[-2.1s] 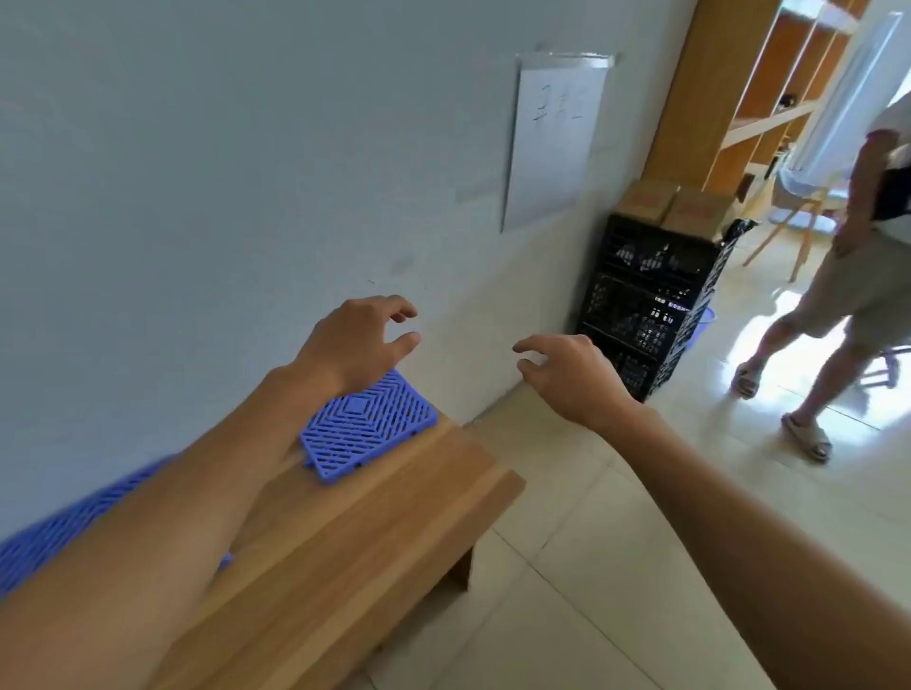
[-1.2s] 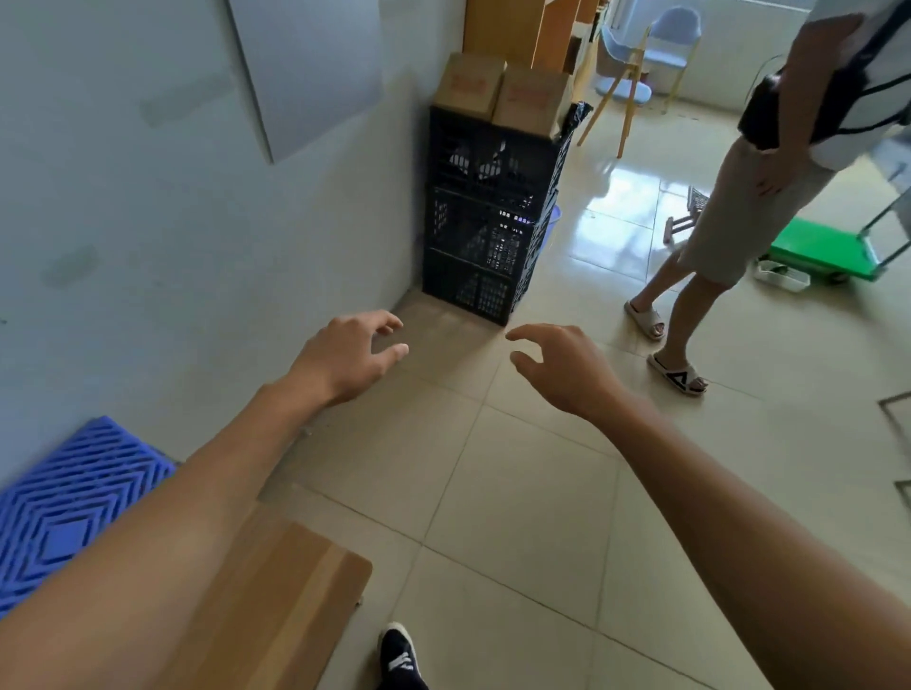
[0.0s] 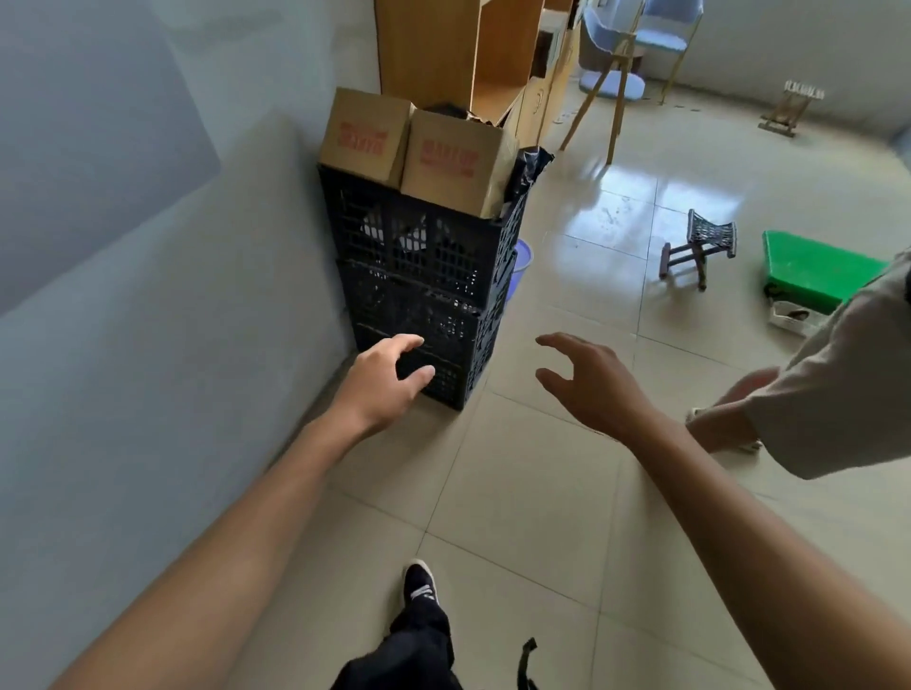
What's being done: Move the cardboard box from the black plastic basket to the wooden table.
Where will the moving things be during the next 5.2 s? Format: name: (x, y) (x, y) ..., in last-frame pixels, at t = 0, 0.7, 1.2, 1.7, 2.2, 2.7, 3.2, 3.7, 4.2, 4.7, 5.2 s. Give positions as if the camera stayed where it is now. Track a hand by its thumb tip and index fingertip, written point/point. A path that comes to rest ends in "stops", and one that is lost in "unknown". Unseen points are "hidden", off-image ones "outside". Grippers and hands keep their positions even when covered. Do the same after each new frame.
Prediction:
black plastic basket: (424, 235) (424, 235) (424, 235) (424, 235) (447, 206) (444, 207) (450, 193) (449, 196) (449, 205) (440, 217) (425, 297)
cardboard box with red and white sticker: (367, 135) (367, 135) (367, 135) (367, 135) (369, 129) (368, 132) (374, 128) (368, 127) (364, 135) (356, 157) (347, 285)
cardboard box with torn white sticker: (458, 162) (458, 162) (458, 162) (458, 162) (455, 174) (455, 175) (459, 163) (458, 170) (465, 172) (481, 181) (492, 267)
black plastic package: hidden (448, 114) (448, 114) (448, 114) (449, 107) (445, 107) (442, 98) (439, 104) (437, 101) (425, 94) (399, 166)
left hand: (429, 370)/(422, 342) (467, 180)/(442, 168) (432, 145)/(392, 157) (423, 155)/(399, 172) (415, 152)/(387, 185) (414, 154)/(382, 187) (414, 140)/(371, 158) (406, 153)/(376, 161) (410, 163)/(384, 171) (434, 176)/(405, 188) (460, 290)/(438, 314)
right hand: (542, 373)/(538, 340) (568, 183)/(568, 165) (515, 115)/(515, 100) (475, 118)/(476, 107) (465, 121)/(459, 115) (461, 122)/(458, 110) (455, 117)/(450, 99) (456, 118)/(447, 106) (454, 116)/(440, 105) (443, 117)/(419, 101) (416, 188)/(378, 174)

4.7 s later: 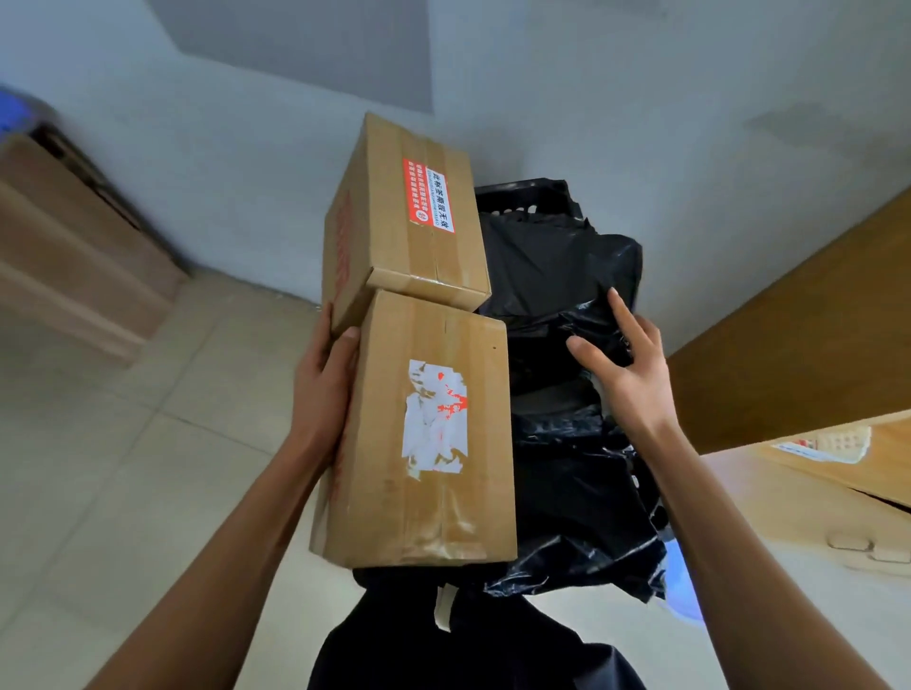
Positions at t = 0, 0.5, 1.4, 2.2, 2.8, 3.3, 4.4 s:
black plastic basket: (498, 398) (360, 390) (80, 371) outside outside outside outside
cardboard box with red and white sticker: (406, 221) (139, 256) outside outside outside outside outside
cardboard box with torn white sticker: (423, 430) (212, 453) outside outside outside outside outside
black plastic package: (562, 277) (285, 255) outside outside outside outside outside
left hand: (350, 330)/(338, 295) (89, 387)/(63, 361) outside outside outside outside outside
right hand: (573, 334)/(615, 285) (318, 308)/(345, 251) outside outside outside outside outside

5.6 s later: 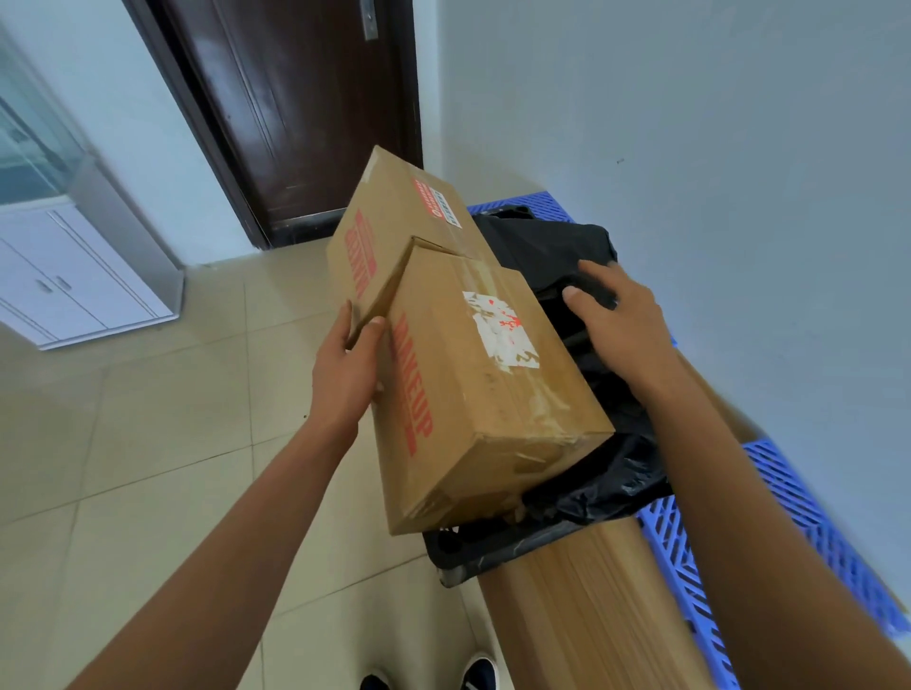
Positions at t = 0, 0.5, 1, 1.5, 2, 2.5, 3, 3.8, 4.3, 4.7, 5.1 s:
black plastic basket: (520, 427) (482, 437) stops
cardboard box with red and white sticker: (399, 225) (378, 242) (378, 242) (417, 250) (392, 219) (333, 170) (307, 184) (254, 194) (247, 157) (264, 114) (287, 83)
cardboard box with torn white sticker: (481, 384) (430, 391) stops
left hand: (374, 313)/(344, 294) (349, 310)/(348, 281) (325, 240)/(331, 205) (373, 171)/(376, 141) (373, 153)/(393, 136) (282, 89)/(312, 139) (248, 158)/(270, 114) (201, 195)/(192, 166) (189, 154)/(192, 105) (216, 124)/(224, 84) (247, 93)/(257, 60)
right hand: (567, 289)/(579, 258) (447, 290)/(448, 261) (367, 264)/(368, 224) (367, 215)/(412, 183) (345, 161)/(415, 120) (269, 151)/(296, 171) (242, 258)/(282, 215) (199, 228)/(253, 232) (213, 235)/(239, 201) (233, 164)/(263, 135) (266, 133)/(293, 100)

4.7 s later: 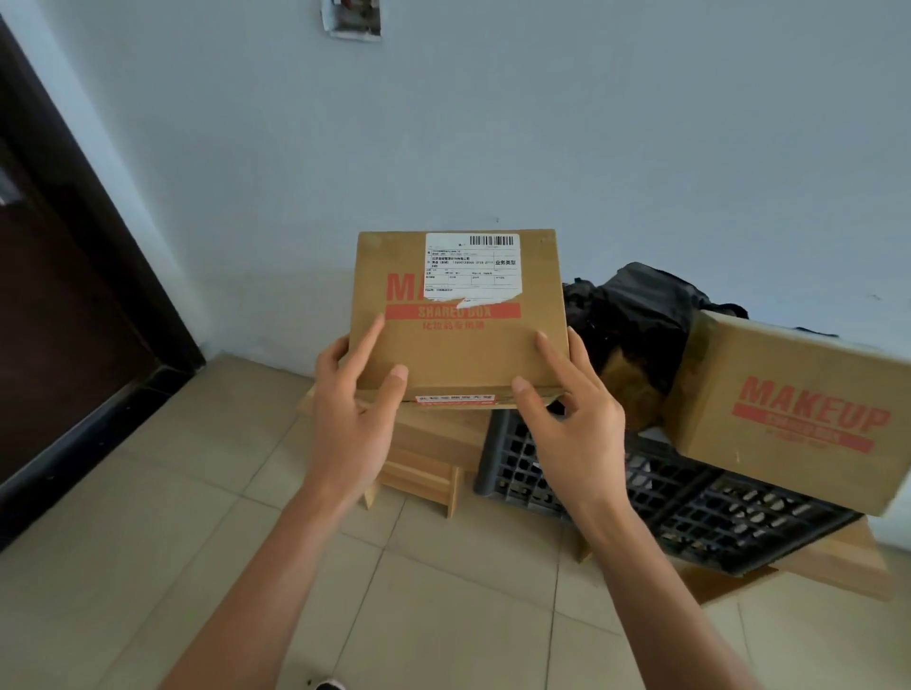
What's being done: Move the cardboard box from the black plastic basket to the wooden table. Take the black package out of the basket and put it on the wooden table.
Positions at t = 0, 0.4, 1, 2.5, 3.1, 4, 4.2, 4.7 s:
cardboard box with red and white sticker: (458, 316) (363, 287) (368, 302) (431, 281) (442, 285) stops
left hand: (395, 364)/(378, 311) (283, 317)/(267, 271) (299, 314)/(291, 280) (389, 260)/(390, 245) (398, 262)/(404, 251) (406, 254)/(410, 248) (418, 244)/(425, 241) (450, 268)/(463, 263)
right hand: (519, 383)/(543, 330) (378, 344)/(406, 291) (362, 323)/(390, 294) (420, 268)/(437, 259) (435, 271)/(445, 264) (433, 272)/(445, 266) (440, 263)/(449, 259) (480, 272)/(489, 266)

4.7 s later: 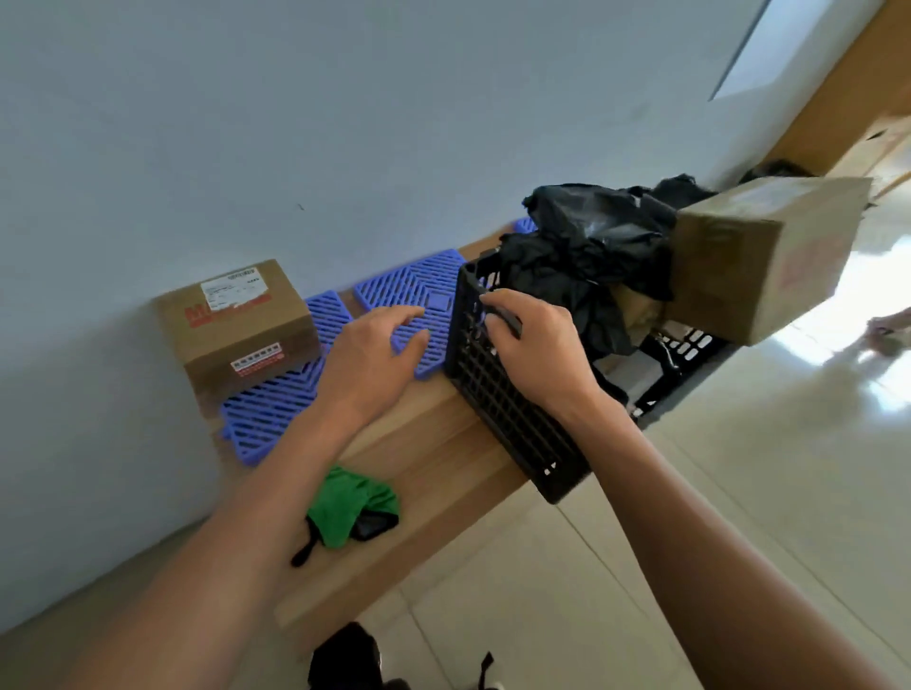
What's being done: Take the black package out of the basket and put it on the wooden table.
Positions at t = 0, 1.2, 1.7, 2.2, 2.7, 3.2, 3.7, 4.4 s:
cardboard box with torn white sticker: (766, 256) (766, 256) (845, 237) (854, 239) outside outside (728, 267) (399, 381)
left hand: (424, 332)/(418, 311) (723, 267)/(698, 222) (750, 242)/(714, 201) (767, 228)/(729, 206) (822, 210)/(781, 182) (808, 222)/(767, 132) (653, 287)/(586, 209) (321, 459)/(279, 445)
right hand: (494, 314)/(483, 297) (818, 298)/(838, 262) (828, 245)/(863, 217) (846, 225)/(864, 203) outside outside (766, 320)/(791, 254) (510, 334)/(488, 299)

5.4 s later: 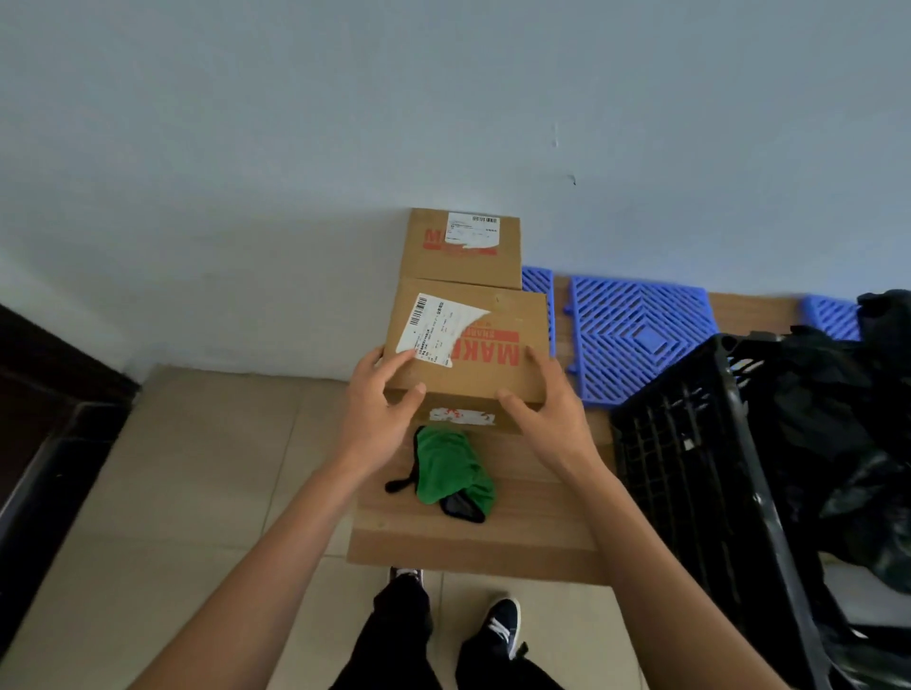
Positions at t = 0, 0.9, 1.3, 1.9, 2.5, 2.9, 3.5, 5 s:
cardboard box with torn white sticker: (465, 351) (457, 335) (459, 337) (458, 337) (448, 341) stops
black plastic package: (890, 334) (890, 334) (890, 334) (890, 334) (890, 334) (890, 334) (890, 334) outside
left hand: (420, 384)/(413, 348) (419, 362)/(410, 331) (421, 368)/(413, 332) (423, 372)/(417, 345) (603, 407)/(604, 380) (879, 633)/(883, 584) outside outside
right hand: (502, 390)/(533, 343) (480, 371)/(508, 330) (481, 379)/(508, 335) (490, 379)/(511, 354) (677, 444)/(682, 411) outside outside outside

